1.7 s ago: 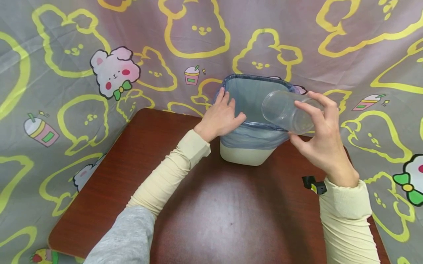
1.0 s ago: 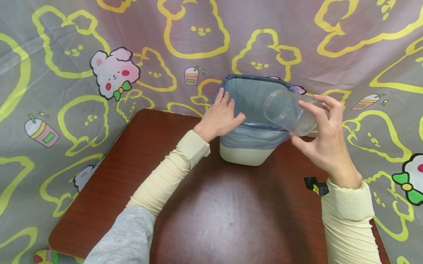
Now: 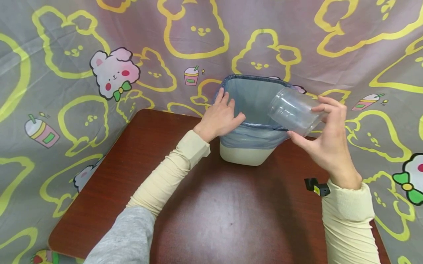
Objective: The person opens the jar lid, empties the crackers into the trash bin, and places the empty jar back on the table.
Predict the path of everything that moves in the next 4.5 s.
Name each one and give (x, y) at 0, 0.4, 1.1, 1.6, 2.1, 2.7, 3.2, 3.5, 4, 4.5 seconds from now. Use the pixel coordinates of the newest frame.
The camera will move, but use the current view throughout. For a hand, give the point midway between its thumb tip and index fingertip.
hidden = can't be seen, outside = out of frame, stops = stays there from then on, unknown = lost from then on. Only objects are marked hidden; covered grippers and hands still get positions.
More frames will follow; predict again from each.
clear plastic jar: (295, 112) (300, 112) (308, 116) (312, 121) (316, 127) (314, 133) (312, 137) (310, 137) (306, 139) (300, 140)
right hand: (304, 122) (310, 123) (314, 123) (317, 128) (316, 132) (312, 139) (308, 141) (306, 143) (301, 144) (294, 145)

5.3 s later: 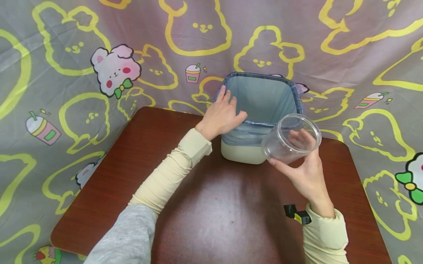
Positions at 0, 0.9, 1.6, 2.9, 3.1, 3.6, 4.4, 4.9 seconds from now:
clear plastic jar: (291, 140) (280, 144) (275, 148) (265, 154) (264, 155) (263, 157) (260, 161) (258, 163)
right hand: (286, 146) (275, 151) (272, 154) (263, 159) (263, 160) (260, 162) (258, 166) (257, 168)

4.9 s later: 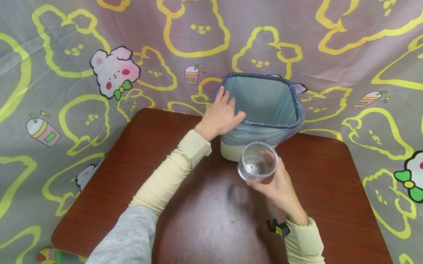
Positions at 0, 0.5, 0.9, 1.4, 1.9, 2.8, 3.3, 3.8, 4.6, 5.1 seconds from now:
clear plastic jar: (257, 163) (256, 165) (255, 167) (253, 169) (252, 171) (250, 174) (249, 176) (250, 178) (248, 183) (246, 184)
right hand: (256, 168) (254, 169) (254, 171) (253, 172) (252, 174) (250, 178) (249, 180) (250, 181) (248, 185) (247, 186)

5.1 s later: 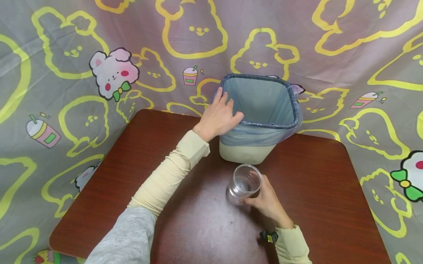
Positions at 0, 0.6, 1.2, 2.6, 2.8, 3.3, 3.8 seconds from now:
right hand: (246, 187) (245, 189) (243, 190) (242, 193) stops

